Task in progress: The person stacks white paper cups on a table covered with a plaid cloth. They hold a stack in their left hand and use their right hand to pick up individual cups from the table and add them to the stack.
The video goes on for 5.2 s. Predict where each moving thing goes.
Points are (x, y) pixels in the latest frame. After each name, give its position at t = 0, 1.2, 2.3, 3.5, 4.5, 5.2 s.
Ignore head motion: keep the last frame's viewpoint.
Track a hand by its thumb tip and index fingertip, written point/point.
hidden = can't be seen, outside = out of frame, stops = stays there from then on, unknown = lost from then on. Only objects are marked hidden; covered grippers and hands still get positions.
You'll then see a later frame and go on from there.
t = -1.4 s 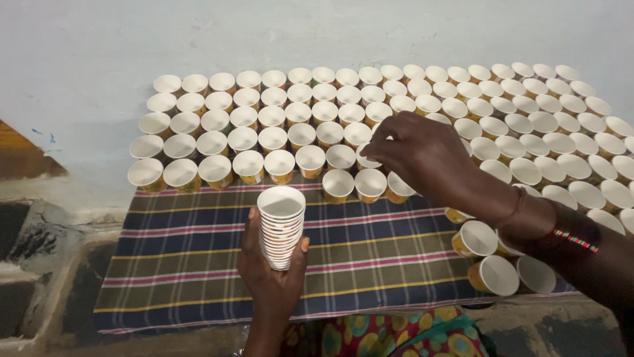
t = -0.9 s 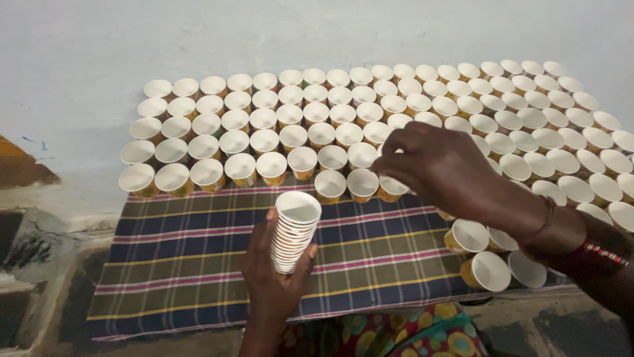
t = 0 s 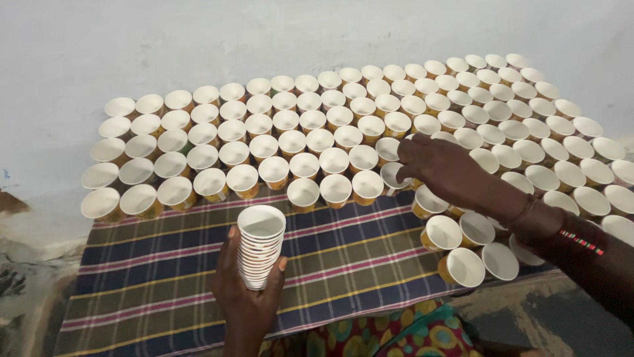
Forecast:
right hand: (413, 181)/(405, 182) (415, 173)/(402, 169) (392, 200)/(383, 195) (415, 185)/(408, 184) (408, 191)/(414, 185) (417, 165)/(415, 159)

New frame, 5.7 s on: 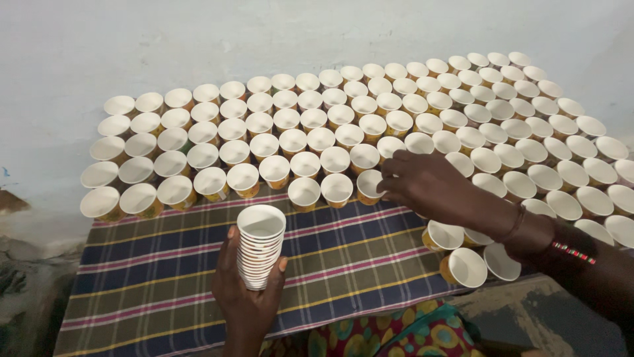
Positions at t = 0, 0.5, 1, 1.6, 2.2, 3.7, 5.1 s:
stack of paper cups: (260, 246) (261, 246) (262, 246) (262, 245) (262, 246) (263, 245) (222, 245)
printed paper cup: (304, 194) (304, 194) (304, 194) (304, 194) (304, 194) (302, 196) (276, 202)
left hand: (281, 261)/(235, 233) (282, 261)/(235, 232) (282, 260)/(236, 232) (282, 260)/(236, 231) (280, 262)/(233, 231) (285, 258)/(240, 229) (248, 250)/(187, 238)
right hand: (389, 198)/(385, 191) (398, 197)/(388, 193) (375, 200)/(361, 192) (370, 201)/(356, 197) (358, 203)/(350, 195) (311, 197)/(306, 188) (308, 211)/(290, 206)

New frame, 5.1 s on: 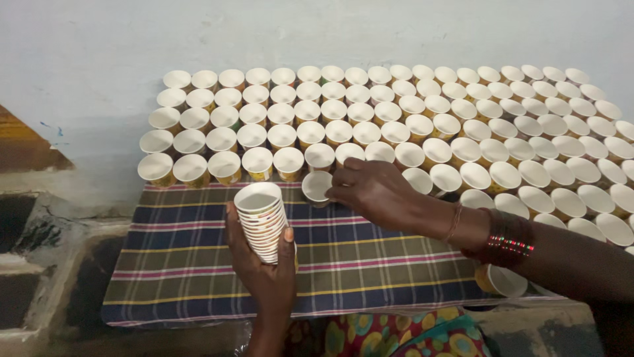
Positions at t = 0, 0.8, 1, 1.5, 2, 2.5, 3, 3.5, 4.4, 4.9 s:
stack of paper cups: (263, 222) (266, 223) (266, 223) (265, 224) (267, 223) (267, 223) (287, 224) (255, 225) (240, 234) (242, 234)
paper cup with blue print: hidden hidden hidden hidden hidden hidden hidden (295, 161) (282, 191) (283, 190)
left hand: (287, 231)/(231, 211) (290, 232)/(235, 209) (290, 232)/(236, 209) (290, 232)/(236, 208) (290, 232)/(237, 208) (291, 231)/(239, 206) (308, 233)/(265, 204) (277, 232)/(218, 214) (267, 240)/(200, 231) (270, 240)/(202, 229)
right hand: (347, 202)/(331, 195) (340, 201)/(331, 193) (341, 199)/(331, 193) (343, 191)/(333, 182) (337, 200)/(331, 194) (333, 184)/(326, 176) (318, 212)/(309, 202) (324, 172)/(317, 163) (305, 205)/(296, 196) (309, 202)/(298, 193)

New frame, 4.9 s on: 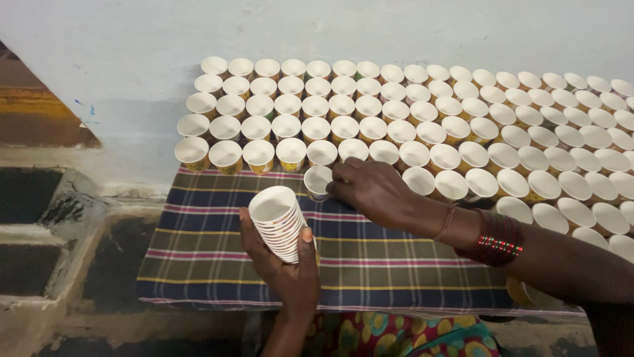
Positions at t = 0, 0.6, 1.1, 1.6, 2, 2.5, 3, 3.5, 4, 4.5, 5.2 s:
stack of paper cups: (278, 223) (281, 216) (275, 230) (270, 235) (239, 235) (242, 234) (246, 234) (259, 229) (276, 227) (276, 234) (219, 248)
yellow paper cup: hidden hidden hidden (271, 189) (284, 178) (287, 183) (292, 182) (281, 186) stops
yellow paper cup: hidden hidden hidden hidden hidden hidden hidden hidden (268, 207) (270, 206) (251, 185)
left hand: (305, 231)/(242, 215) (304, 222)/(247, 204) (298, 236)/(250, 203) (291, 236)/(240, 209) (263, 236)/(201, 227) (267, 235)/(207, 223) (271, 236)/(212, 223) (286, 232)/(226, 212) (300, 234)/(248, 207) (297, 234)/(249, 207) (248, 245)/(182, 255)
right hand: (344, 198)/(333, 188) (335, 175)/(328, 165) (295, 221)/(286, 213) (299, 193)/(291, 183) (302, 192)/(298, 183) (304, 199)/(300, 192) (309, 197)/(306, 190) (307, 186)/(292, 177) (294, 213)/(287, 208) (296, 215)/(286, 206) (269, 196)/(265, 189)

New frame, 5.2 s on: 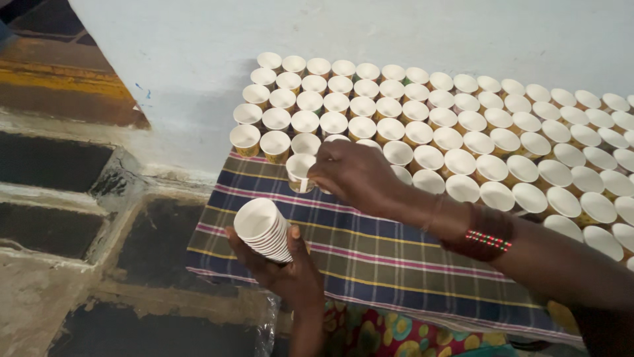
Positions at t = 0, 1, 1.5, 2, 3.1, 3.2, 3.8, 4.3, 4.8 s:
stack of paper cups: (265, 230) (269, 232) (282, 223) (300, 218) (263, 240) (263, 239) (265, 236) (285, 218) (293, 216)
yellow paper cup: hidden hidden hidden (296, 199) (268, 170) stops
left hand: (292, 230)/(230, 233) (295, 234)/(235, 235) (307, 225)/(248, 217) (323, 219)/(271, 199) (283, 238)/(227, 246) (285, 239)/(228, 244) (287, 236)/(229, 240) (311, 218)/(253, 207) (316, 219)/(267, 204)
right hand: (316, 184)/(313, 177) (311, 190)/(311, 183) (315, 180)/(306, 170) (318, 213)/(308, 204) (283, 179)/(278, 174) (281, 178)/(278, 174) (283, 182)/(279, 176) (296, 192)/(284, 183) (315, 217)/(308, 209)

